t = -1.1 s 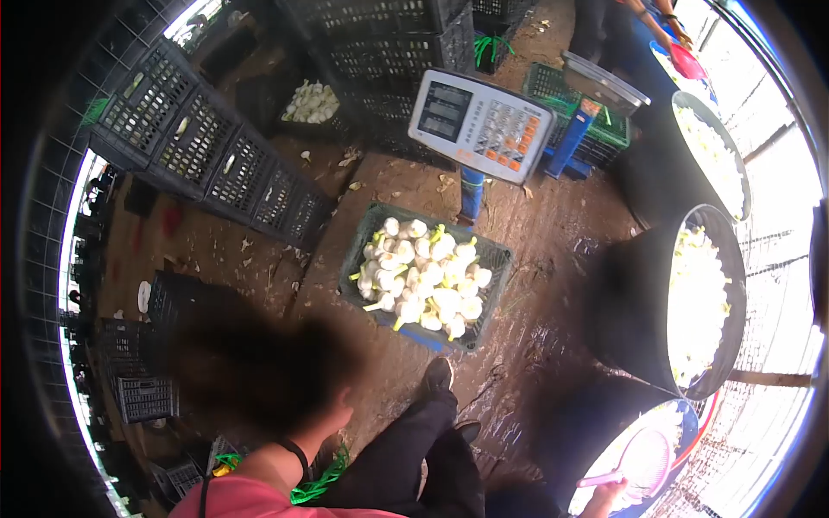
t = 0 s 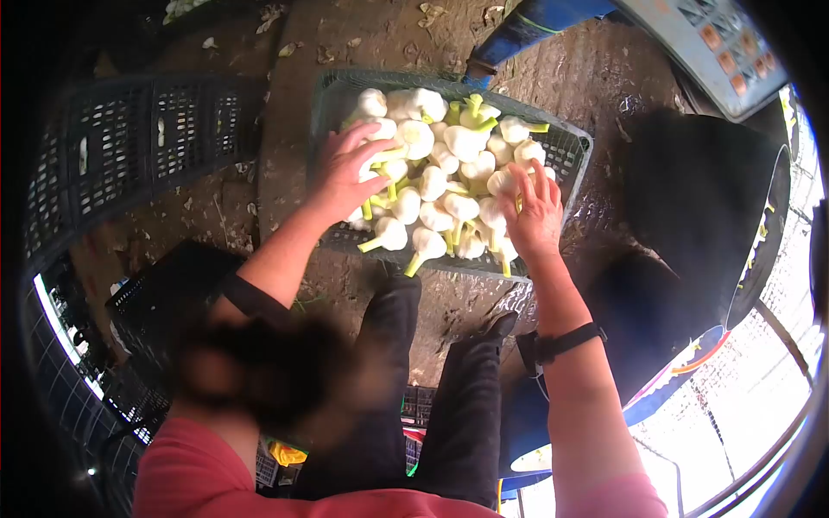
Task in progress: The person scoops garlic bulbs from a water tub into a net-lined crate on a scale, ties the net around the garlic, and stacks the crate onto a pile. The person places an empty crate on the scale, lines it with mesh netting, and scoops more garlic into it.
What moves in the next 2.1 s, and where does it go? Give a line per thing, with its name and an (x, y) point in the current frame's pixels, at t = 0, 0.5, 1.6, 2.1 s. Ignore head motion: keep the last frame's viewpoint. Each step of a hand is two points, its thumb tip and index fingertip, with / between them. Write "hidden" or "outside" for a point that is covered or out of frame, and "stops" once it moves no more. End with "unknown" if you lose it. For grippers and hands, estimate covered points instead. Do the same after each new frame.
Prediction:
green mesh net: (448, 177) (448, 177) (445, 183) (439, 193)
left hand: (381, 180)/(394, 150) (373, 207)/(379, 182) (292, 187)/(296, 179) (294, 217)/(300, 222)
right hand: (504, 197)/(512, 167) (460, 214)/(471, 181) (549, 238)/(543, 233) (559, 258)/(552, 265)

